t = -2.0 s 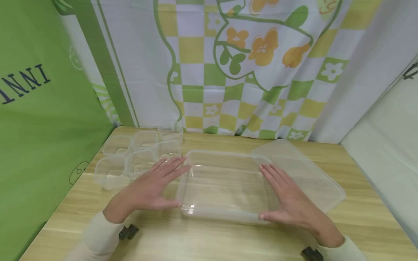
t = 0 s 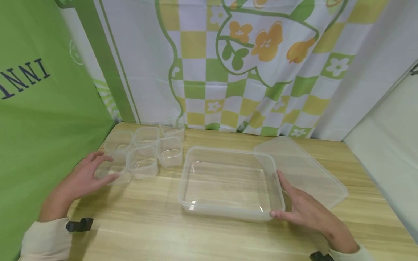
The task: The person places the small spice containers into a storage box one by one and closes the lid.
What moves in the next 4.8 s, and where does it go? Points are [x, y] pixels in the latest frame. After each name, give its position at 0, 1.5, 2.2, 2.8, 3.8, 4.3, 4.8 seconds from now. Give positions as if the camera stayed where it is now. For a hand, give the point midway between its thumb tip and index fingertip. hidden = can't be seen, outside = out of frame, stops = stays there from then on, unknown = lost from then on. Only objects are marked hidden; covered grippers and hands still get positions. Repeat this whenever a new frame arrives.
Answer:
small clear plastic container: [114, 167] [112, 165] [120, 154] [152, 148] [209, 170] [228, 185] [243, 192]
left hand: [120, 166] [106, 175] [113, 168] [147, 163] [203, 180] [223, 193] [237, 197]

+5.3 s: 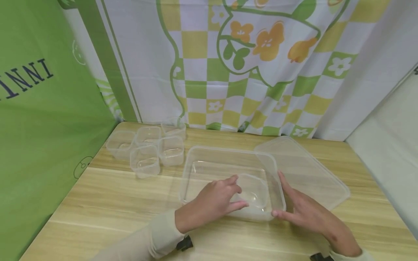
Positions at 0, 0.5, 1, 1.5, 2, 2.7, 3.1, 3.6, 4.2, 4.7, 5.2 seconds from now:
small clear plastic container: [250, 194] [254, 195] [256, 197] [258, 197] [261, 199] stops
left hand: [246, 198] [248, 196] [247, 198] [248, 200] [251, 203] [255, 200] [245, 193] [216, 175] [160, 155] [141, 154] [140, 159]

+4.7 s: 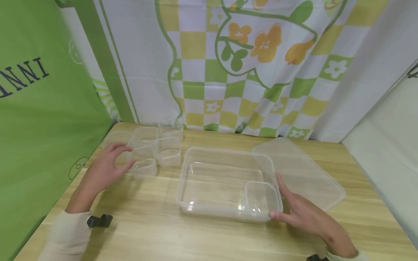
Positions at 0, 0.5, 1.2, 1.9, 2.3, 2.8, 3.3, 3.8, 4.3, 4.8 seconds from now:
small clear plastic container: [143, 161] [143, 161] [143, 161] [140, 164] [140, 165] [139, 162] [141, 158] [144, 157] [152, 157] [166, 153]
left hand: [139, 155] [137, 159] [136, 167] [135, 169] [134, 171] [133, 168] [134, 165] [136, 164] [143, 165] [157, 161]

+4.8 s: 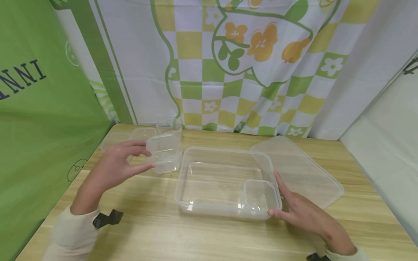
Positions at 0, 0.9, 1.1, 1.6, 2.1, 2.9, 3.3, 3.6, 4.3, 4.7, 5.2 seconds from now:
small clear plastic container: [163, 153] [193, 147] [198, 147] [212, 152] [230, 157] [243, 160] [250, 162] [254, 165] [252, 167] stops
left hand: [155, 161] [185, 155] [191, 154] [206, 159] [222, 164] [236, 167] [244, 168] [246, 171] stops

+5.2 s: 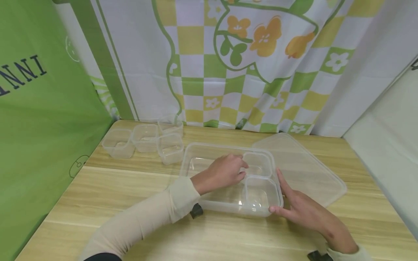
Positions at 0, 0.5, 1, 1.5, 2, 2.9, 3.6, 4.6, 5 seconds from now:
left hand: [248, 170] [249, 166] [246, 166] [226, 158] [202, 155] [153, 142] [125, 136] [118, 139] [115, 141]

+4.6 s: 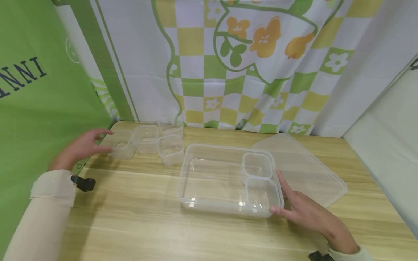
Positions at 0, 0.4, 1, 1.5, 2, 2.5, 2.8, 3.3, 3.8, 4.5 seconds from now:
left hand: [119, 140] [115, 142] [117, 143] [114, 148] [115, 149] [115, 149] [116, 150] [115, 151] [114, 149] [110, 145]

